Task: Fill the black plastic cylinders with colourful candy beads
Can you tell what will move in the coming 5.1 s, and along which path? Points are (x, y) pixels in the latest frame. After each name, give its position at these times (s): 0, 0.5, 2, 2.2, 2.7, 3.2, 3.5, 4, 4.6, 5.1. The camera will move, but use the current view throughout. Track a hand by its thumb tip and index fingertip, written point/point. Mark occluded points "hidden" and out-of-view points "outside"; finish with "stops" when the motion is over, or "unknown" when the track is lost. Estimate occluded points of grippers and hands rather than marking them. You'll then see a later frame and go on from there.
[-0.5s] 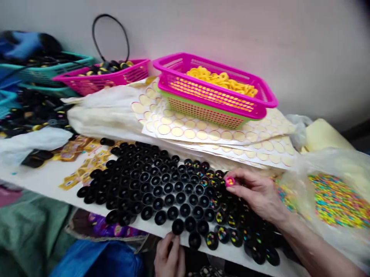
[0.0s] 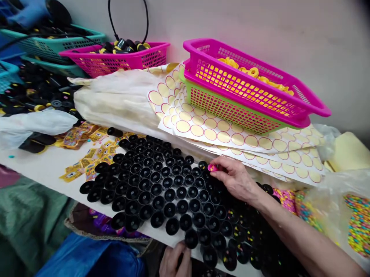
small pink scoop cap: (212, 168) hidden outside (356, 229) (220, 184) (298, 197) (352, 218) outside (233, 206) hidden
right hand: (213, 172)/(209, 170) (220, 176)/(213, 178) outside (347, 235)/(351, 221) (225, 187)/(222, 190) (294, 200)/(286, 193) (348, 221)/(342, 218) outside (235, 209)/(230, 210) (249, 206)/(241, 204)

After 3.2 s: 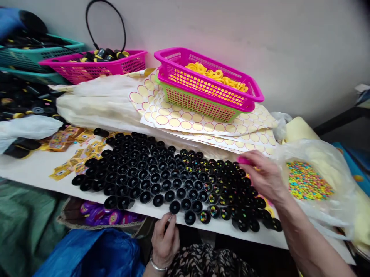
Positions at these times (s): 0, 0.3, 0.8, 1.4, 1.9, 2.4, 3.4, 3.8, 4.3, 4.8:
small pink scoop cap: (245, 161) (293, 177) (302, 173) (204, 177) hidden hidden (211, 174) (233, 167) (286, 175) (284, 176)
left hand: (171, 224)/(176, 216) (173, 219)/(177, 214) (175, 218)/(178, 211) (172, 228)/(177, 217) (171, 227)/(176, 216) (173, 224)/(177, 214) (172, 224)/(177, 214) (172, 223)/(177, 215) (174, 220)/(178, 211) (175, 221)/(179, 212)
right hand: (243, 164)/(239, 160) (291, 179)/(288, 178) (298, 175)/(301, 171) (205, 179)/(202, 180) (215, 174)/(210, 175) (286, 185)/(284, 184) (213, 175)/(212, 178) (238, 169)/(233, 169) (286, 182)/(282, 179) (280, 181)/(281, 171)

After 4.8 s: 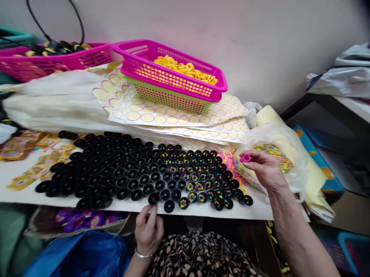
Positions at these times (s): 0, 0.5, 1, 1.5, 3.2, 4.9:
small pink scoop cap: (246, 158) (211, 167) (241, 162) (266, 158) hidden (255, 159)
right hand: (243, 164)/(244, 155) (210, 172)/(208, 166) (181, 177)/(180, 181) (258, 159)/(258, 155) (187, 175)/(181, 175) (254, 161)/(254, 159)

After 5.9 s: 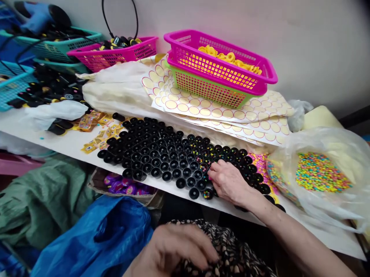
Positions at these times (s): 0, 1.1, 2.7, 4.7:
small pink scoop cap: (229, 176) (299, 173) hidden (304, 177)
black plastic cylinder: (194, 193) (195, 181) hidden hidden
right hand: (213, 179)/(213, 181) (296, 176)/(293, 176) (342, 242)/(343, 239) (222, 270)/(217, 261)

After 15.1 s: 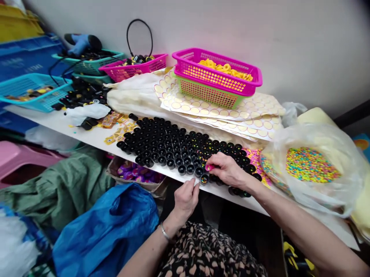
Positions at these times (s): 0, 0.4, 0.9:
small pink scoop cap: (209, 167) (234, 161) (264, 153)
right hand: (209, 168)/(208, 171) (203, 172)/(204, 173) (262, 155)/(257, 153)

